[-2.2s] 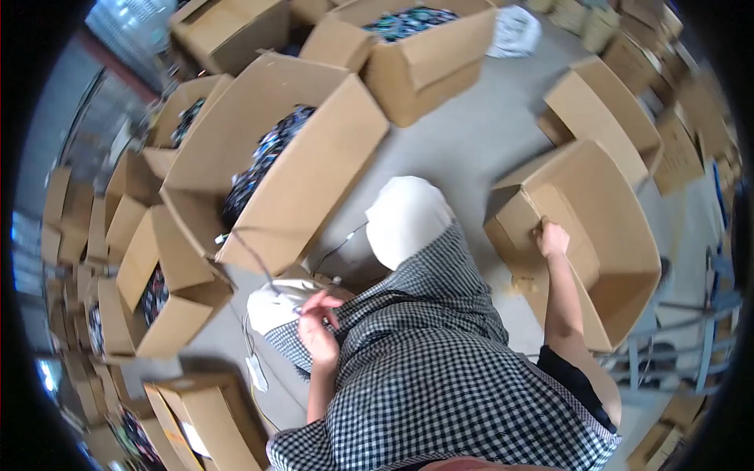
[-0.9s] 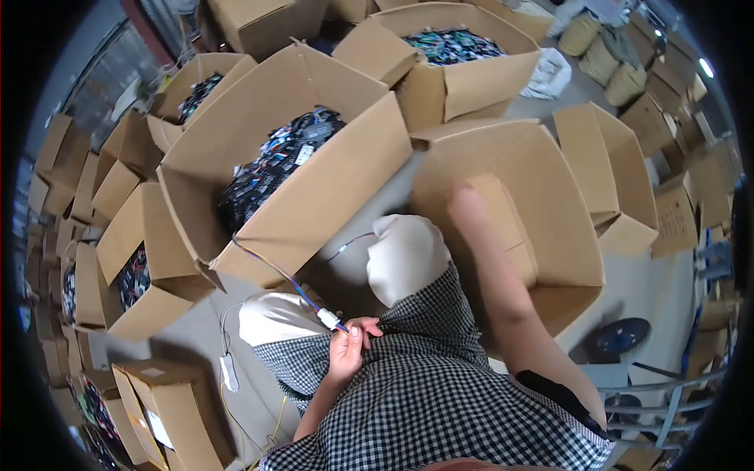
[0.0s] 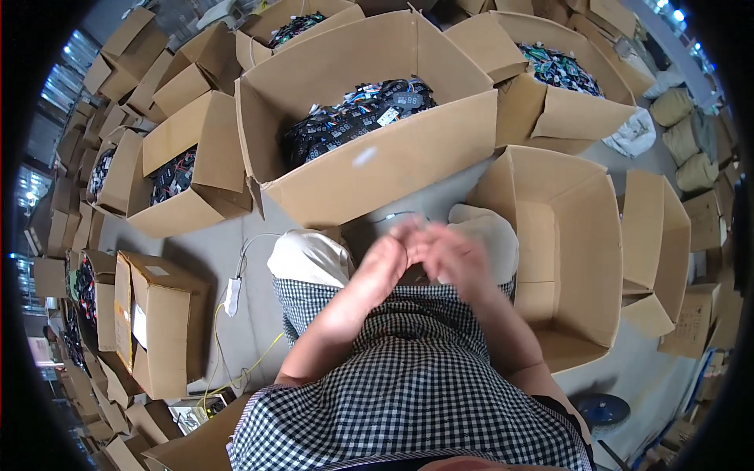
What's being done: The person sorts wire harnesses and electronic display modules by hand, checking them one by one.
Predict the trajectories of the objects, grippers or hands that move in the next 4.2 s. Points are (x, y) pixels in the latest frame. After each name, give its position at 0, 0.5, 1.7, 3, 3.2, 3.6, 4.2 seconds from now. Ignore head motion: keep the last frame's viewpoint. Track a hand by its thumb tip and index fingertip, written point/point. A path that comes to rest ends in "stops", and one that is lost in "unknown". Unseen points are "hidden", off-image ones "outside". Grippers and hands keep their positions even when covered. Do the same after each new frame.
large cardboard box of display modules: (365, 120) (365, 120) (326, 174) (342, 186) stops
test cable with white connector: (406, 226) (389, 227) (485, 278) (488, 248) stops
bunch of wired black display modules: hidden hidden hidden hidden hidden (334, 156) (321, 169)
left hand: (390, 238)/(425, 220) (403, 244)/(404, 205) (296, 313)/(279, 311) (293, 200)/(282, 202) (320, 172)/(314, 180) (329, 151)/(320, 166) (314, 157)/(318, 158)
right hand: (438, 242)/(423, 224) (417, 252)/(404, 244) (501, 292)/(490, 281) (498, 257)/(503, 263) (498, 261)/(507, 265) (497, 257)/(507, 262) (490, 254)/(501, 262)

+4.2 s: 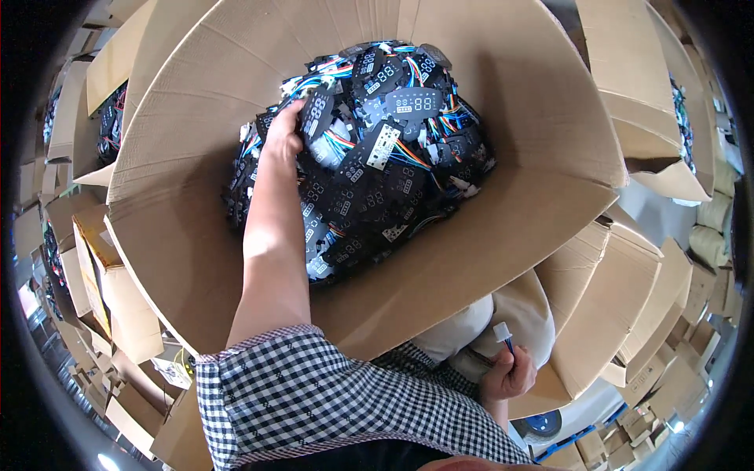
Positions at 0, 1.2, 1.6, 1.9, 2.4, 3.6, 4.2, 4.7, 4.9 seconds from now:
test cable with white connector: (502, 332) (492, 325) (492, 325) (490, 328) (577, 388) (593, 366) (522, 390) (512, 386) (514, 390)
bunch of wired black display modules: (316, 115) (320, 117) (300, 148) (264, 146) (456, 435) (464, 354) (476, 368) (463, 355) (468, 360)
left hand: (307, 98)/(312, 98) (327, 116)/(313, 112) (299, 139)/(307, 135) (229, 126)/(248, 128) (441, 443)/(451, 425) (494, 369)/(511, 361) (503, 380)/(526, 377) (502, 385)/(522, 384) (504, 389)/(522, 387)
right hand: (507, 352)/(511, 348) (498, 344)/(501, 344) (497, 344)/(502, 345) (495, 348)/(498, 346) (572, 392)/(567, 392) (587, 366)/(588, 365) (528, 392)/(517, 400) (521, 388)/(512, 395) (523, 395)/(512, 400)

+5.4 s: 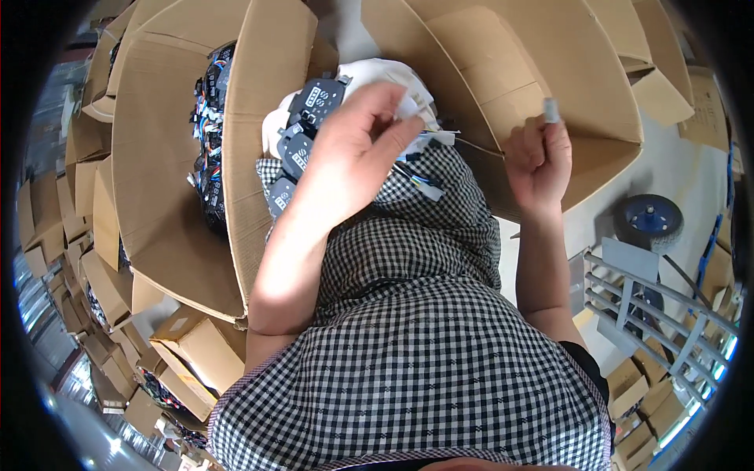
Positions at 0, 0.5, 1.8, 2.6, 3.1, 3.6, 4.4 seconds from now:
test cable with white connector: (550, 111) (514, 101) (476, 135) (466, 145) (499, 145) (473, 174) (438, 183)
bunch of wired black display modules: (316, 141) (322, 150) (321, 148) (312, 165) (330, 142) (324, 145) (311, 147)
left hand: (413, 119)/(407, 109) (471, 141)/(455, 137) (412, 157)/(419, 134) (346, 250)/(346, 228) (375, 184)/(395, 154) (405, 184)/(413, 155) (394, 194)/(397, 176)
right hand: (552, 120)/(537, 135) (527, 111)/(512, 121) (491, 137)/(482, 154) (481, 151)/(476, 168) (506, 152)/(501, 173) (482, 183)/(478, 195) (469, 186)/(466, 177)

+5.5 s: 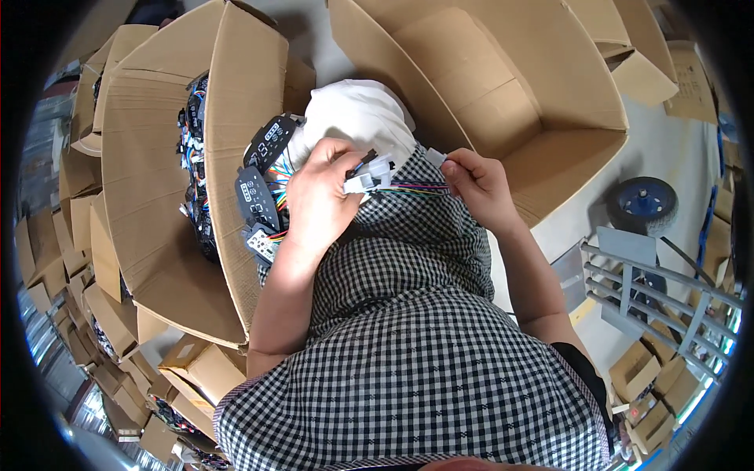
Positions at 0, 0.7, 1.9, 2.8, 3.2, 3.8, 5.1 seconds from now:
test cable with white connector: (436, 158) (390, 190) (454, 156) (397, 135) (391, 171) (416, 154) (361, 165)
bunch of wired black display modules: (277, 188) (272, 189) (288, 184) (284, 172) (280, 178) (278, 188) hidden
left hand: (351, 187)/(363, 153) (350, 196)/(365, 160) (369, 183)/(369, 153) (359, 165)/(356, 141) (367, 183)/(367, 151) (370, 189)/(377, 158) unknown
right hand: (444, 165)/(442, 174) (411, 193)/(408, 184) (459, 162)/(453, 170) (412, 140)/(411, 134) (404, 164)/(404, 181) (429, 144)/(438, 162) (368, 173)/(366, 174)

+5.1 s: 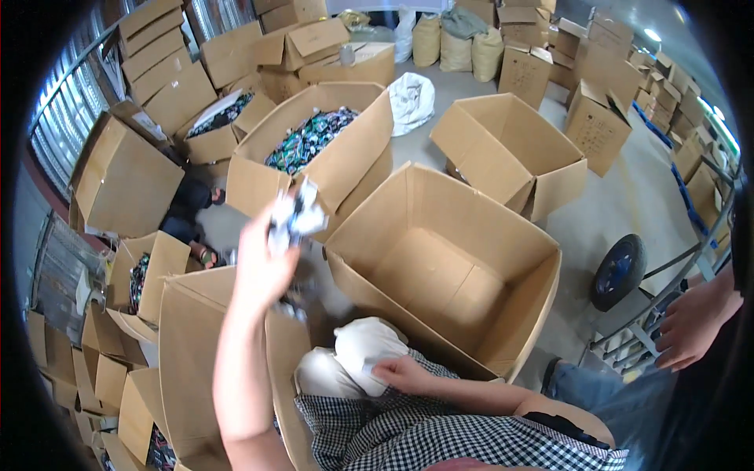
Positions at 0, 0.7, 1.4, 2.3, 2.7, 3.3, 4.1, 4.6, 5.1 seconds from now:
test cable with white connector: (369, 367) (385, 364) (391, 360) (388, 360) (382, 359) (385, 358) (370, 321) (358, 328) (350, 336)
bunch of wired black display modules: (292, 265) (349, 181) (379, 195) (395, 295) (417, 283) stops
bunch of wired black display modules: hidden hidden hidden hidden hidden hidden hidden (253, 378) (271, 345)
left hand: (295, 241)/(297, 198) (369, 133)/(359, 100) (399, 158)/(387, 125) (409, 304)/(396, 275) (401, 284)/(389, 253) (224, 335)/(223, 335) (248, 414)/(246, 416) (264, 372)/(255, 381) (287, 352)/(285, 349)
right hand: (374, 371)/(374, 373) (385, 369)/(395, 369) (394, 363)/(400, 362) (393, 365)/(399, 364) (384, 366)/(393, 367) (390, 365)/(395, 364) (375, 326)/(378, 326) (363, 334)/(366, 335) (356, 341)/(363, 338)

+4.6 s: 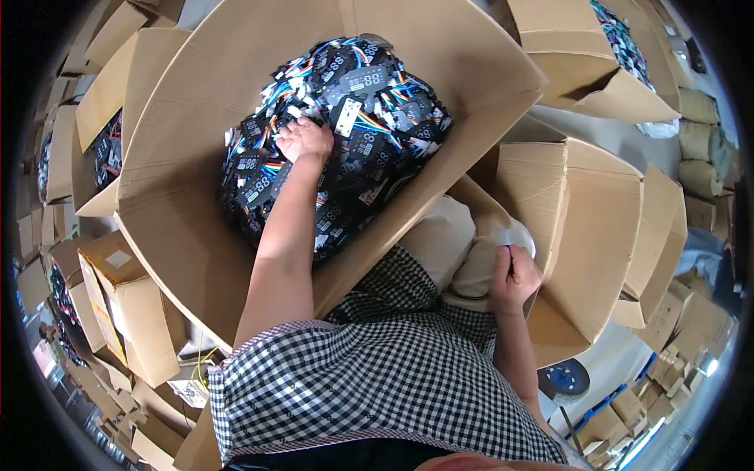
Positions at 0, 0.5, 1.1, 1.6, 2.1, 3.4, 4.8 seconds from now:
test cable with white connector: (505, 238) (497, 240) (501, 234) (494, 228) (498, 233) (497, 233) (517, 248)
bunch of wired black display modules: (304, 120) (362, 106) (346, 134) (327, 145) (335, 145) (344, 145) (329, 141)
left hand: (326, 125)/(301, 124) (370, 129)/(370, 123) (332, 117)/(336, 118) (318, 130)/(320, 133) (332, 129)/(332, 137) (344, 136)/(341, 143) (339, 135)/(301, 149)
right hand: (502, 247)/(505, 252) (497, 251)/(503, 256) (498, 249)/(504, 250) (491, 246)/(495, 249) (495, 250)/(498, 254) (493, 250)/(496, 253) (515, 255)/(516, 257)

